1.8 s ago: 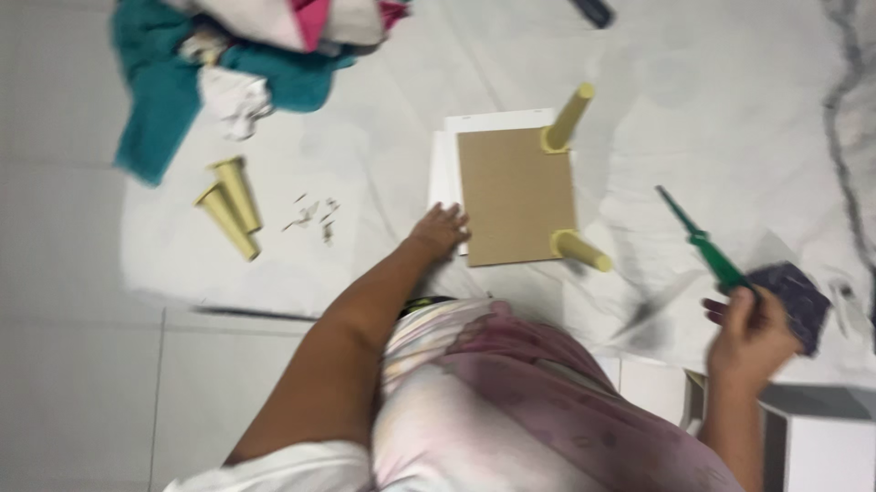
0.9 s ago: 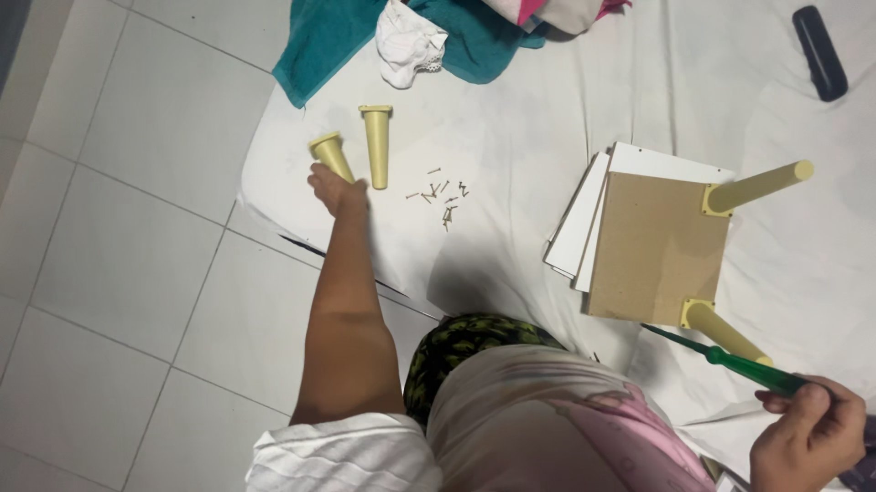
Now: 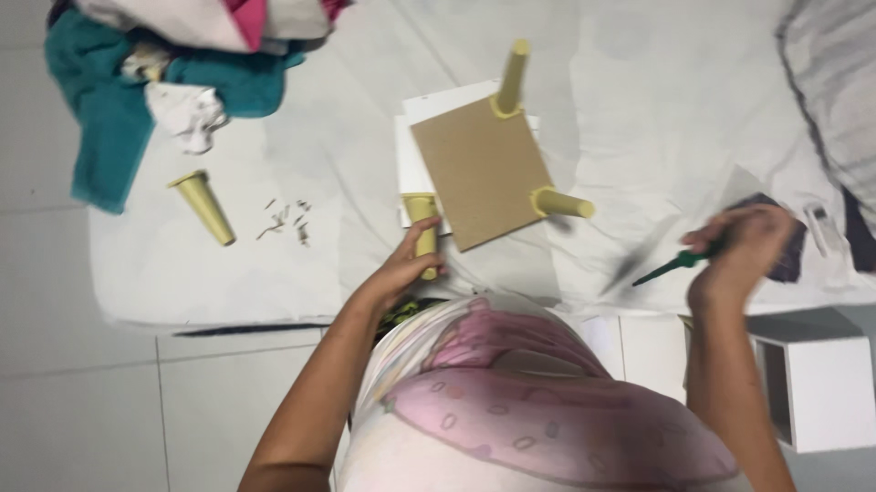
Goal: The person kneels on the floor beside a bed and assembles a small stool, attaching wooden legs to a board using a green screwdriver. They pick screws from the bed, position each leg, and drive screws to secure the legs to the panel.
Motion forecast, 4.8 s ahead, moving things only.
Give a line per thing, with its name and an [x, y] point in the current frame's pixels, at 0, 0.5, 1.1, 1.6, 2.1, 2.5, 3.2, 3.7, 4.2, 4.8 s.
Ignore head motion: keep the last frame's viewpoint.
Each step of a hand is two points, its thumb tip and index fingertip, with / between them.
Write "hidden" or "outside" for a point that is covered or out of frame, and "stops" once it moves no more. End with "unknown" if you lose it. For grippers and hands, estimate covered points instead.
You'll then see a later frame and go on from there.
green screwdriver: [688, 258] [597, 330] [586, 323] [585, 323] [606, 335] [610, 341] [602, 325] [614, 345] [617, 348] [607, 353]
yellow tapered stool leg: [424, 232] [460, 268] [513, 267] [488, 255] [489, 252] [500, 252] [494, 275] [503, 270] [500, 276] [508, 272]
left hand: [442, 260]/[440, 220] [446, 302]/[435, 251] [476, 270]/[465, 241] [460, 255]/[447, 232] [473, 259]/[471, 231] [485, 256]/[493, 237] [478, 283]/[496, 280] [494, 288]/[489, 261] [475, 291]/[487, 264] [486, 287]/[494, 259]
right hand: [768, 209]/[746, 215] [567, 326]/[579, 316] [556, 322]/[568, 308] [562, 323]/[569, 309] [590, 333]/[601, 329] [591, 338]/[603, 334] [583, 324]/[594, 320] [596, 342]/[609, 339] [598, 346]/[609, 342] [589, 350]/[600, 346]

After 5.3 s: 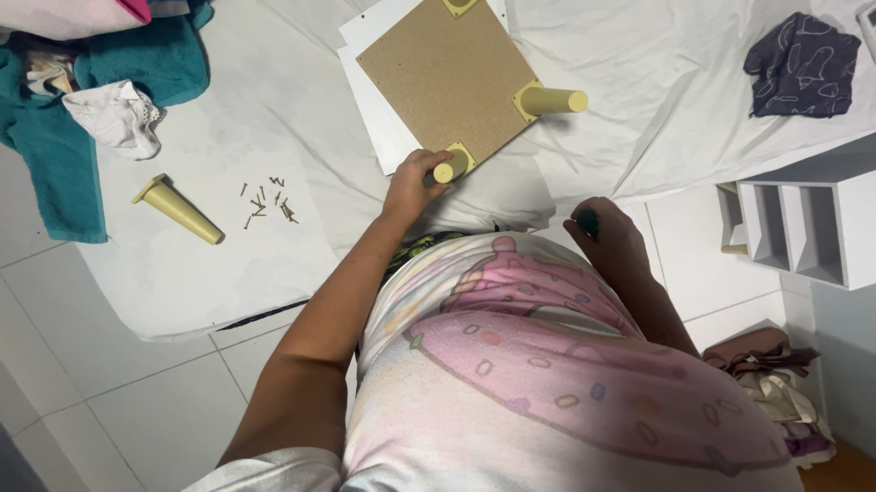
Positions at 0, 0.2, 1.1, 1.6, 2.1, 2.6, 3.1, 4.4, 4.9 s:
green screwdriver: [586, 221] [587, 220] [586, 239] [577, 226] [573, 220] [574, 208] [578, 207] [527, 175] [497, 157]
left hand: [450, 189]/[449, 152] [449, 194]/[438, 139] [431, 194]/[434, 147] [433, 177]/[446, 151] [453, 173]/[443, 150] [454, 181]/[446, 160] [449, 180]/[440, 157] [446, 191]/[422, 139] [443, 177]/[437, 152]
right hand: [566, 224]/[580, 219] [568, 226]/[580, 219] [569, 230]/[561, 224] [563, 230]/[559, 223] [558, 229]/[559, 221] [556, 218]/[560, 207] [559, 219]/[563, 206] [522, 181]/[532, 167] [504, 166]/[511, 149]

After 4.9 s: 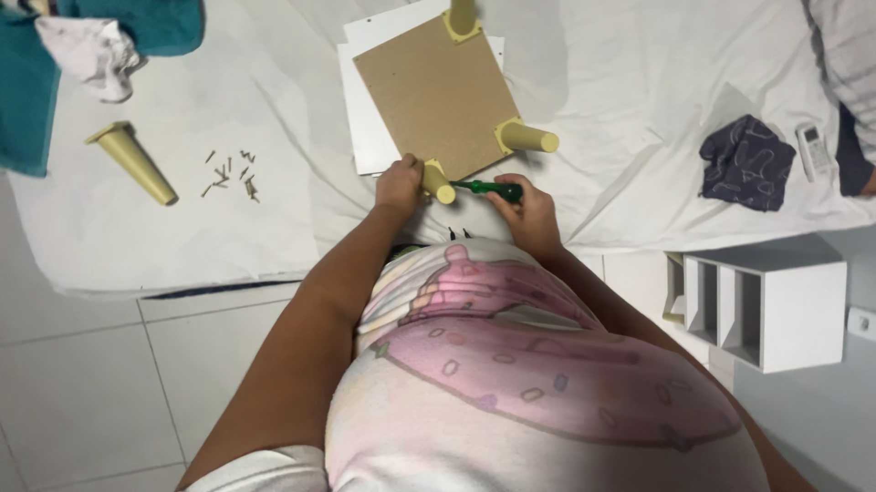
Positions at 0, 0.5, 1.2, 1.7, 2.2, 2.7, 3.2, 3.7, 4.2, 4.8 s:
green screwdriver: [486, 189] [469, 196] [472, 195] [491, 188] [496, 188] [472, 195] [466, 191] [479, 191] [465, 183] [460, 182]
yellow tapered stool leg: [438, 183] [435, 189] [420, 184] [421, 188] [422, 189] [423, 185] [430, 183] [438, 189] [426, 184] [420, 177]
left hand: [422, 197]/[421, 172] [416, 192]/[414, 170] [406, 194]/[406, 168] [402, 189]/[408, 168] [403, 192]/[409, 168] [408, 193]/[411, 163] [421, 205]/[411, 158] [444, 214]/[448, 182] [424, 204]/[436, 177] [420, 200]/[428, 171]
right hand: [491, 198]/[500, 184] [473, 210]/[480, 189] [474, 207]/[483, 189] [503, 184]/[504, 181] [519, 181]/[516, 185] [469, 209]/[478, 190] [464, 204]/[474, 184] [464, 192]/[471, 167] [466, 192]/[467, 175] [465, 196]/[465, 167]

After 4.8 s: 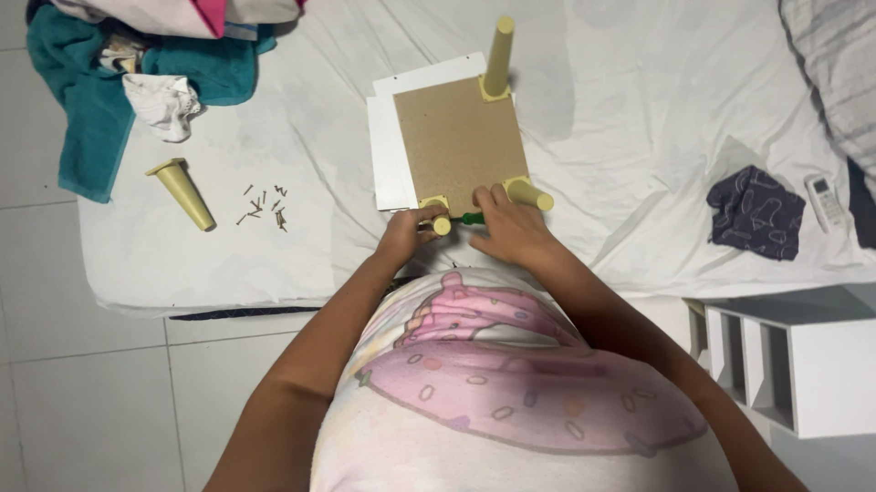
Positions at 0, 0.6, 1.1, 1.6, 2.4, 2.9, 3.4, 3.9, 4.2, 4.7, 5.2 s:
green screwdriver: [472, 219] [486, 239] [486, 247] [495, 237] [469, 218] [462, 199] [458, 193] [455, 187] [459, 183] [436, 173] [437, 167]
yellow tapered stool leg: [438, 216] [466, 235] [470, 236] [476, 227] [458, 206] [454, 202] [440, 179] [469, 179] [452, 176] [435, 162] [433, 159]
brown board with two yellow legs: [463, 145] [454, 175] [430, 150] stops
left hand: [437, 237]/[446, 210] [460, 251]/[470, 227] [460, 253]/[471, 229] [465, 248]/[476, 221] [453, 226]/[462, 198] [469, 219]/[455, 193] [457, 191]/[451, 184] [476, 190]/[474, 179] [459, 189]/[449, 167] [438, 172]/[419, 154] [435, 164]/[421, 147]
right hand: [477, 231]/[478, 205] [492, 234]/[509, 219] [494, 238]/[505, 229] [502, 246]/[514, 228] [475, 225]/[482, 210] [471, 206]/[461, 182] [448, 189]/[452, 176] [461, 186]/[460, 177] [458, 170]/[479, 167] [442, 167]/[432, 157] [442, 161]/[425, 149]

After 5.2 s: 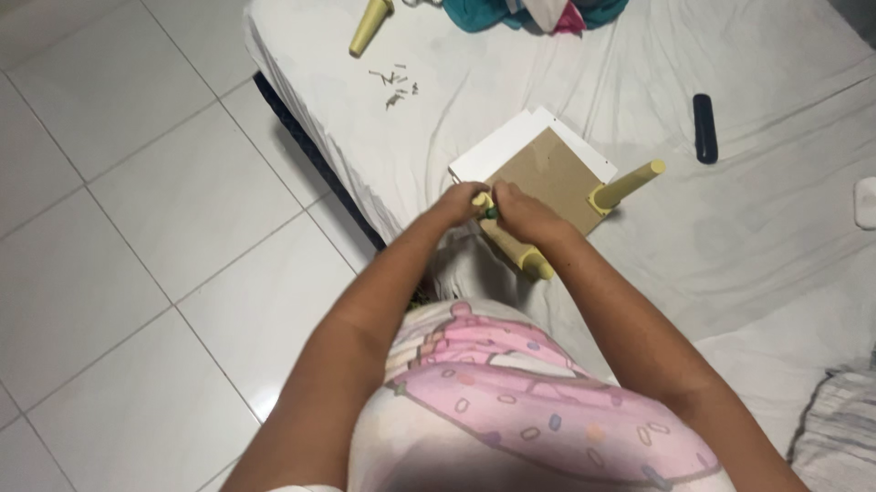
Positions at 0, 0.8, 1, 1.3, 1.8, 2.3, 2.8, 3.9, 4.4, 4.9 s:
green screwdriver: [491, 212] [488, 234] [487, 235] [488, 237] [495, 221] [503, 228] [516, 231] [563, 234] [559, 187] [551, 204]
yellow tapered stool leg: [482, 202] [480, 222] [483, 223] [481, 227] [486, 231] [489, 227] [489, 231] [478, 221] stops
small metal screw: hidden hidden hidden hidden hidden hidden hidden hidden [409, 114] [480, 178]
left hand: [482, 207]/[486, 188] [472, 233]/[489, 211] [473, 241]/[480, 200] [448, 236]/[457, 209] [468, 228]/[493, 206] [469, 229]/[492, 206] [464, 235]/[492, 209] [422, 119]/[420, 116] [418, 117]/[419, 112] [480, 182]/[485, 174]
right hand: [498, 212]/[498, 193] [493, 242]/[494, 225] [490, 246]/[498, 239] [490, 253]/[489, 238] [496, 241]/[495, 220] [498, 236]/[509, 233] [528, 229]/[544, 235] [570, 235]/[587, 243] [569, 197]/[589, 190] [584, 218]/[590, 216]

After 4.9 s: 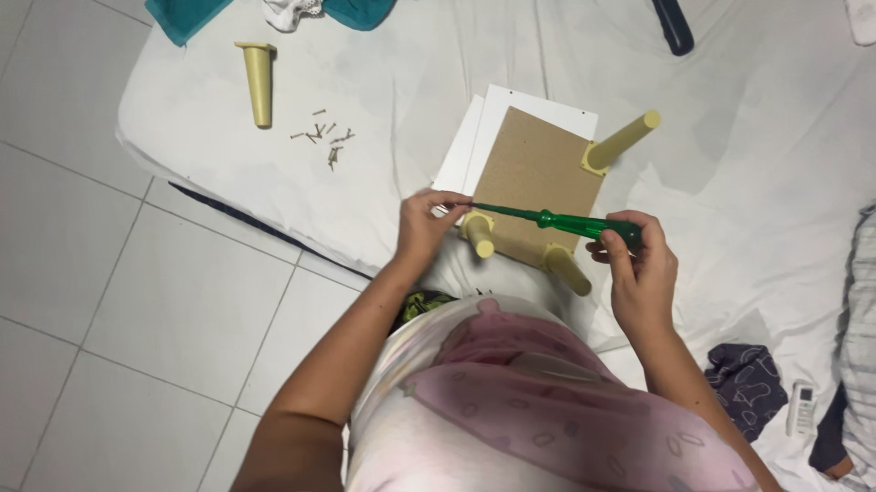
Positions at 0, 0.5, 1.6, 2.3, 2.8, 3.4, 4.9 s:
green screwdriver: [561, 221] [570, 229] [573, 237] [559, 240] [540, 233] [527, 228] [510, 223]
left hand: [468, 209]/[470, 197] [470, 217]/[470, 209] [474, 216]/[473, 208] [475, 224]/[476, 213] [466, 230]/[463, 224] [449, 250]/[451, 198] [459, 227]/[483, 189]
right hand: [608, 230]/[612, 219] [632, 238]/[628, 227] [633, 250]/[633, 238] [595, 252]/[611, 231] [552, 237]/[566, 223] [536, 236]/[548, 221] [541, 242]/[517, 226]

